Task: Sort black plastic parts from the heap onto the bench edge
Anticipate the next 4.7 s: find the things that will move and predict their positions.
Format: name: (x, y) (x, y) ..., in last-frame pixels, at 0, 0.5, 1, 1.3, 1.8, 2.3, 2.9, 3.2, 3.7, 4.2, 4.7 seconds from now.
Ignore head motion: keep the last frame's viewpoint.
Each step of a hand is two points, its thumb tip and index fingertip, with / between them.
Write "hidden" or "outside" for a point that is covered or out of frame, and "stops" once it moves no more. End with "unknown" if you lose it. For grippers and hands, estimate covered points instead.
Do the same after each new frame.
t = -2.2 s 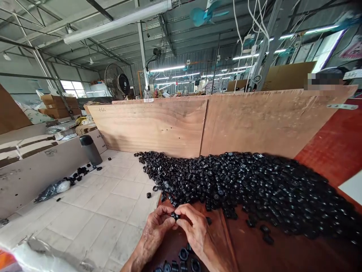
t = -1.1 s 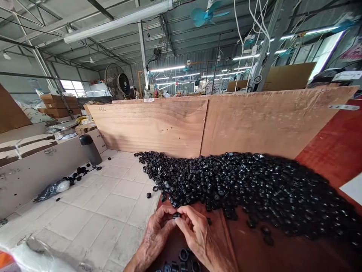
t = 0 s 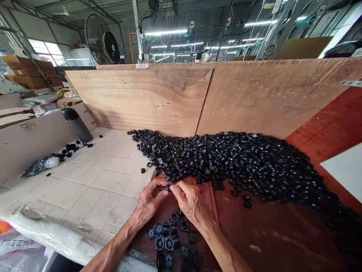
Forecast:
small black plastic part: (168, 187) (168, 187) (169, 188) (171, 192) (167, 201) (162, 231) hidden hidden hidden hidden hidden
handful of black plastic parts: (171, 240) (171, 240) (171, 240) (171, 240) (171, 240) (171, 240) (178, 228) (174, 241) outside hidden hidden
left hand: (168, 190)/(168, 187) (168, 191)/(169, 187) (171, 192)/(171, 187) (172, 196)/(174, 190) (166, 204)/(170, 197) (159, 235)/(167, 230) (178, 234)/(179, 209) (176, 241)/(178, 231) outside (142, 237)/(140, 225) (158, 179)/(147, 157)
right hand: (172, 188)/(170, 192) (171, 190)/(170, 190) (172, 190)/(171, 189) (171, 186)/(174, 197) (169, 195)/(171, 205) (160, 230)/(168, 238) (163, 260)/(185, 207) (156, 261)/(174, 216) outside/(158, 271) (212, 271)/(222, 247) (214, 193)/(235, 178)

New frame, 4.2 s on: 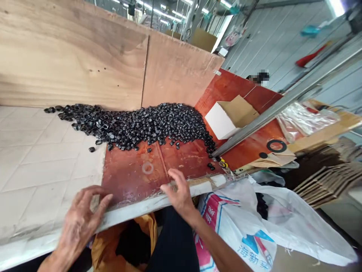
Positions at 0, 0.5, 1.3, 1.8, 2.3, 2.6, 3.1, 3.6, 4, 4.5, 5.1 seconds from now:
heap of black plastic parts: (150, 125) (150, 125) (153, 122) (156, 122) (158, 123) (159, 124) (163, 125) (161, 126) (157, 124) (159, 129) (156, 131)
left hand: (110, 198)/(105, 193) (112, 155)/(91, 138) (67, 108)/(60, 111) (80, 113)/(77, 115) (90, 117)/(89, 119) (98, 127)/(98, 130) (98, 132)/(99, 137) unknown
right hand: (163, 187)/(167, 174) (160, 150)/(171, 137) (158, 146)/(163, 136) (158, 144)/(162, 137) (157, 143)/(161, 136) (155, 145)/(158, 138) (147, 153)/(148, 143) (160, 140)/(160, 136) (180, 132)/(188, 131) (157, 142)/(160, 134) (150, 176)/(153, 149)

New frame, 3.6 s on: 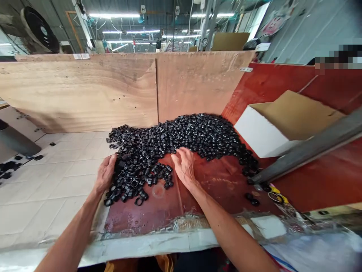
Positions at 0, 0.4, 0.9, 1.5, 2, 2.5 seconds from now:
heap of black plastic parts: (174, 141) (170, 139) (172, 144) (169, 146) (167, 145) (175, 143)
right hand: (174, 156)/(175, 152) (201, 146)/(213, 144) (172, 159)/(177, 149) (160, 199)/(165, 167) (146, 187)/(150, 171) (147, 209)/(149, 210)

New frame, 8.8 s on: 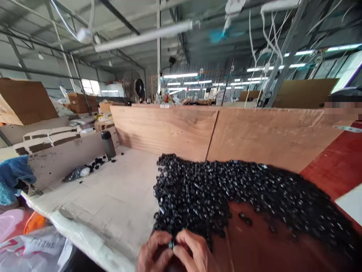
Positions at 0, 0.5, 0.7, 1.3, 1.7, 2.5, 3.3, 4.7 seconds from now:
small black plastic part: (173, 243) (175, 243) outside hidden hidden hidden hidden hidden
small black plastic part: hidden hidden hidden hidden (166, 239) (174, 240) stops
left hand: (171, 246)/(171, 240) (171, 251)/(174, 244) outside (177, 268)/outside (167, 239)/(169, 237) (175, 249)/(171, 237) (171, 247)/(168, 240) (175, 249)/(173, 239)
right hand: (176, 238)/(179, 248) (178, 249)/(178, 248) (186, 237)/(190, 247) outside (189, 258)/(189, 254) (178, 246)/(177, 242) (179, 250)/(178, 242) (178, 242)/(175, 242)

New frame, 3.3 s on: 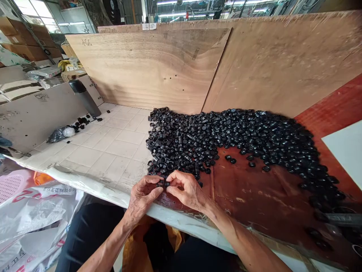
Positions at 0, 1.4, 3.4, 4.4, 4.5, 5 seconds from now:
small black plastic part: (163, 184) (163, 183) (155, 199) (203, 208) (203, 208) hidden
left hand: (161, 188)/(158, 184) (165, 189)/(163, 182) (152, 186)/(148, 189) (163, 188)/(165, 188) (168, 187)/(170, 182) (169, 183)/(170, 184)
right hand: (169, 188)/(168, 184) (168, 184)/(165, 184) (198, 184)/(201, 180) (194, 191)/(197, 186) (195, 187)/(200, 183) (199, 202)/(194, 201)

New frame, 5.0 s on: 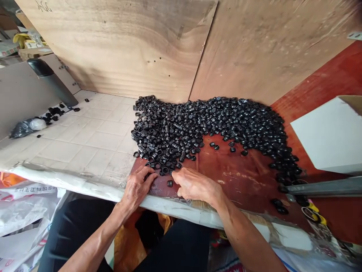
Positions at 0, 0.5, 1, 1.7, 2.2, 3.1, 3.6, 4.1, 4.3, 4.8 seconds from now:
left hand: (155, 173)/(155, 174) (152, 179)/(155, 172) (150, 175)/(150, 170) (155, 183)/(153, 174) (152, 180)/(149, 172) stops
right hand: (183, 188)/(179, 187) (183, 191)/(179, 190) (180, 193)/(180, 188) (151, 180)/(153, 179) (156, 174)/(152, 172) (157, 174)/(154, 171) (156, 173)/(155, 174) (156, 171)/(156, 176) (156, 170)/(156, 177) (157, 172)/(157, 179)

